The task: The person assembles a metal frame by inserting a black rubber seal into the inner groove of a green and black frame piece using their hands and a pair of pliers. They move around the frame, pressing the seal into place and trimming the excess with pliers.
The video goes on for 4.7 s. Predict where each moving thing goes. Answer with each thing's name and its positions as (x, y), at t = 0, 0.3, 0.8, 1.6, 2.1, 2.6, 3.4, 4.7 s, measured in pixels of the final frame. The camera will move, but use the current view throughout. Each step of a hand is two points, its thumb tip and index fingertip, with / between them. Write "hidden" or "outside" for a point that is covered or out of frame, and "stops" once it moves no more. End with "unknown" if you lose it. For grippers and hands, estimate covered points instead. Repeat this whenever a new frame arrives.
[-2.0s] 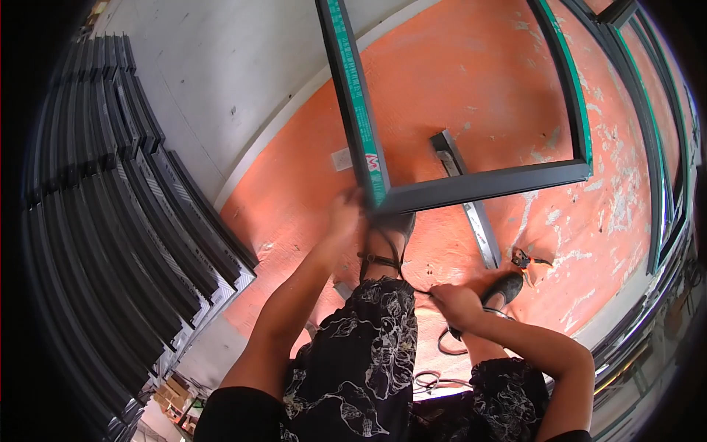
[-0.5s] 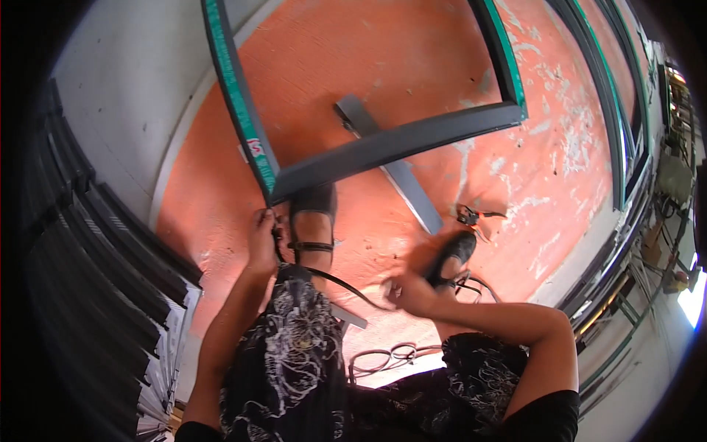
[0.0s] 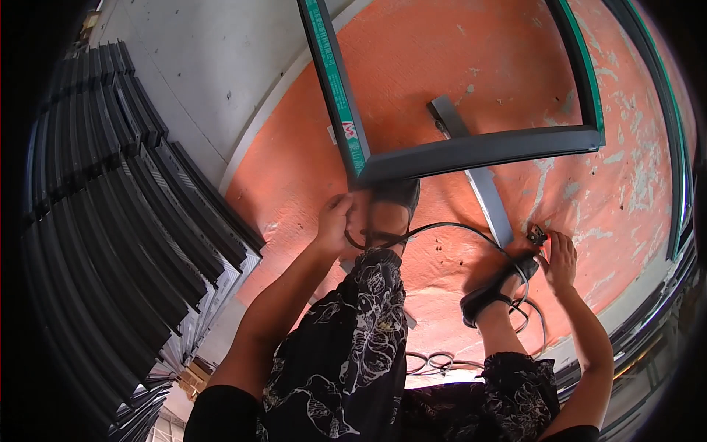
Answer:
black rubber seal strip: (444, 225) (438, 225) (459, 231) (417, 244) (408, 243) (402, 243) (439, 237) (437, 235)
orange-handled pliers: (539, 238) (538, 237) (408, 241) (371, 204) (367, 208) (373, 206) (521, 206) (521, 206)
left hand: (348, 194)/(352, 200) (350, 195)/(353, 199) (349, 199)/(354, 203) (346, 201)/(348, 203) (348, 200)/(350, 202) (351, 201)/(353, 202) (356, 196)/(361, 198) (358, 186)/(358, 180)
right hand: (537, 255)/(553, 231) (538, 245)/(549, 227) (406, 262)/(402, 241) (383, 221)/(383, 210) (379, 222)/(385, 211) (383, 216)/(391, 207) (364, 225)/(372, 216) (352, 207)/(351, 212)

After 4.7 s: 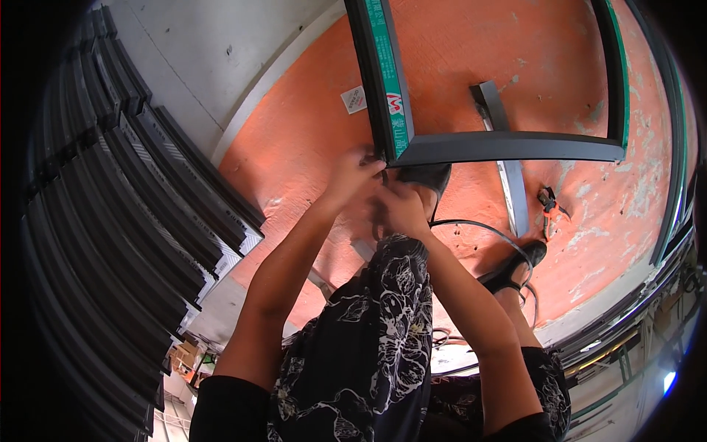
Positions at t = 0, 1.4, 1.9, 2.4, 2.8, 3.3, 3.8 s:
black rubber seal strip: (464, 222) (495, 228) stops
left hand: (381, 162)/(380, 155) (383, 165)/(386, 163) (388, 168)/(390, 163) (389, 168)/(392, 168) (384, 163)/(389, 165) (387, 171)/(387, 161) (381, 170)/(380, 160)
right hand: (378, 186)/(373, 190) (429, 181)/(424, 166) (426, 177)/(423, 166) (428, 180)/(424, 166) (427, 185)/(421, 168) (427, 176)/(423, 165) (429, 179)/(423, 163)

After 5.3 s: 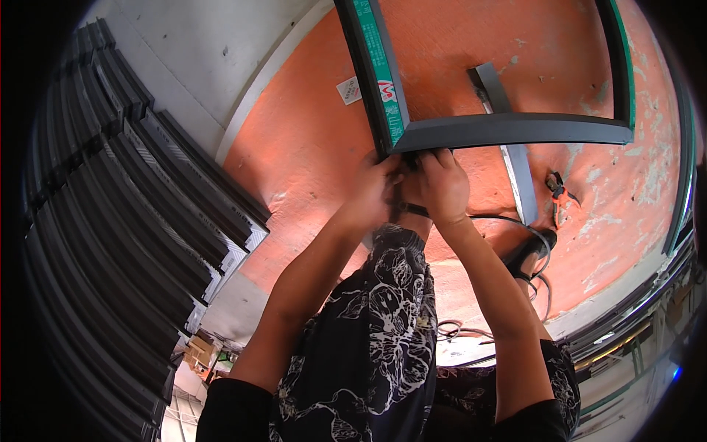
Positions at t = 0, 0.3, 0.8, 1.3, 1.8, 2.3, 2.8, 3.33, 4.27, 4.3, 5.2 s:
black metal frame with green tape: (517, 128) (517, 128) (517, 128) (517, 128) (517, 128) (517, 128) (517, 128) (517, 128) (517, 128) (517, 128) (521, 194)
black rubber seal strip: (493, 217) (438, 187) (548, 136) (599, 146) (602, 133) (608, 145) (601, 149) (590, 148) (607, 229) (607, 229) (612, 286)
left hand: (397, 153)/(399, 151) (360, 146)/(359, 143) (344, 138)/(351, 135) (364, 135)/(366, 129) (378, 134)/(382, 127) (407, 125)/(407, 119) (426, 126)/(427, 121) (438, 119)/(439, 117) (281, 139)/(280, 136) (288, 136)/(284, 132) (274, 105)/(287, 108)
right hand: (424, 166)/(423, 155) (473, 221)/(468, 230) (646, 187)/(644, 183) (638, 175)/(638, 171) (620, 161)/(612, 158) (617, 169)/(608, 163) (603, 166)/(600, 161) (589, 162)/(586, 157) (618, 137)/(620, 125) (617, 135)/(619, 123) (609, 150)/(615, 149)

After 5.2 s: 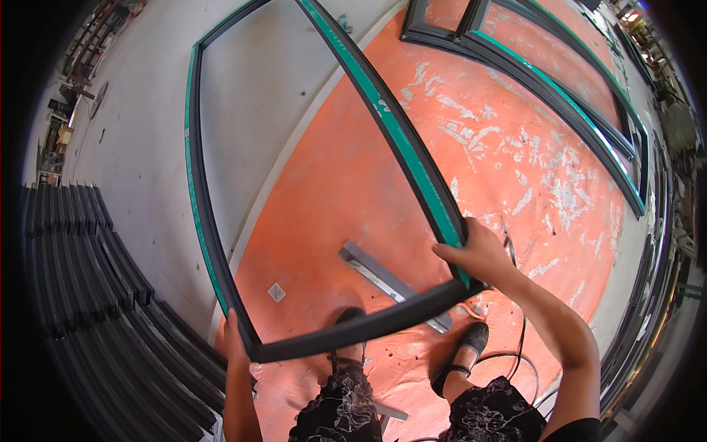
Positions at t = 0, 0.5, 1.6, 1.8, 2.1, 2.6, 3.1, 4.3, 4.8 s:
black metal frame with green tape: (362, 329) (445, 364) (362, 296) stops
black rubber seal strip: (521, 337) (523, 296) (484, 338) (488, 332) (483, 333) (487, 348) (497, 337) (481, 347) (484, 345)
left hand: (230, 310)/(242, 309) (305, 308)/(317, 312) (322, 306)/(334, 304) (329, 294)/(339, 290) (333, 297)/(341, 294) (336, 297)/(344, 293) (355, 301)/(358, 297) (389, 315)/(390, 314) (410, 323)/(415, 318)
right hand: (439, 251)/(466, 235) (559, 320)/(592, 281) (475, 299)/(484, 289) (478, 293)/(486, 283) (474, 292)/(483, 284) (500, 362)/(505, 355) (513, 342)/(517, 338) (493, 356)/(492, 354) (496, 354)/(496, 349)

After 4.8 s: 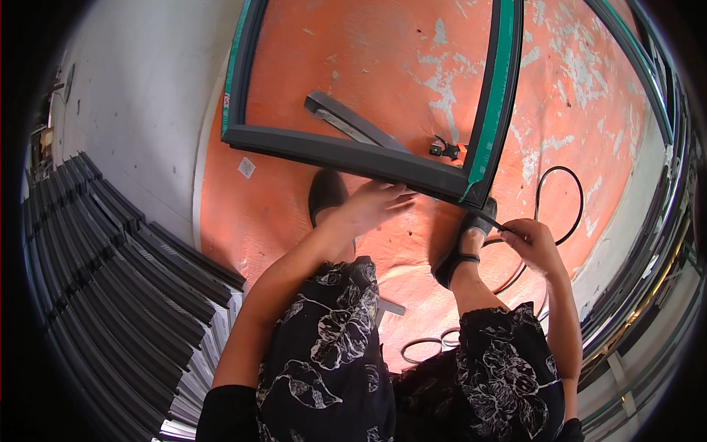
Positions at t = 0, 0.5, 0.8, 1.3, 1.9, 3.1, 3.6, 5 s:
black metal frame with green tape: (349, 157) (349, 157) (349, 157) (349, 157) (349, 157) (348, 163) (275, 161) (293, 187)
black rubber seal strip: (490, 221) (493, 215) (481, 214) (486, 210) (481, 212) (511, 205) (511, 205) (393, 236)
left hand: (399, 185)/(404, 179) (416, 191)/(421, 183) (429, 195)/(435, 185) (294, 157)/(299, 155) (452, 200)/(458, 193) (330, 172)/(344, 171) (256, 159)/(271, 153) (331, 212)/(341, 211)
right hand: (506, 235)/(505, 230) (509, 230)/(510, 223) (494, 227)/(493, 221) (501, 219)/(502, 214) (493, 223)/(494, 218) (512, 116)/(496, 119) (436, 61)/(390, 74) (473, 175)/(473, 148)

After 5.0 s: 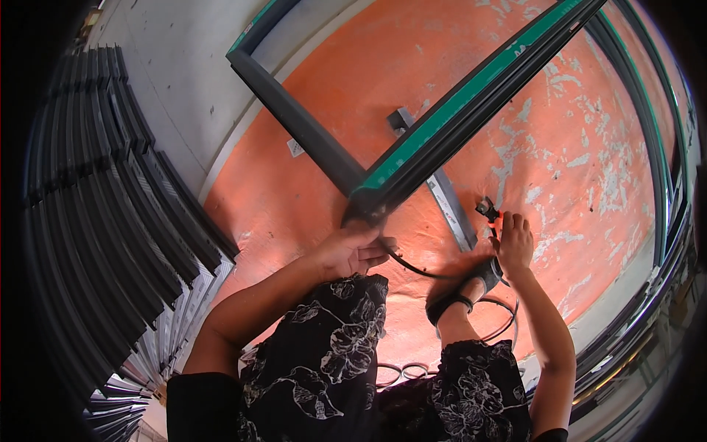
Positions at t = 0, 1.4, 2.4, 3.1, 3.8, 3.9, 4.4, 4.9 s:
black rubber seal strip: (411, 267) (396, 283) (396, 276) (389, 231) (409, 240) (410, 231) stops
orange-handled pliers: (494, 217) (387, 249) (382, 247) (406, 251) (489, 209) stops
left hand: (374, 228)/(383, 231) (354, 241)/(358, 239) (351, 247)/(350, 241) (359, 245)/(358, 244) (379, 232)/(387, 238) (372, 228)/(378, 230) (372, 215)/(378, 216) (364, 204)/(370, 209)
right hand: (496, 239)/(506, 216) (405, 269)/(401, 253) (405, 263)/(397, 242) (426, 264)/(425, 252) (401, 251)/(407, 241) (404, 239)/(410, 233) stops

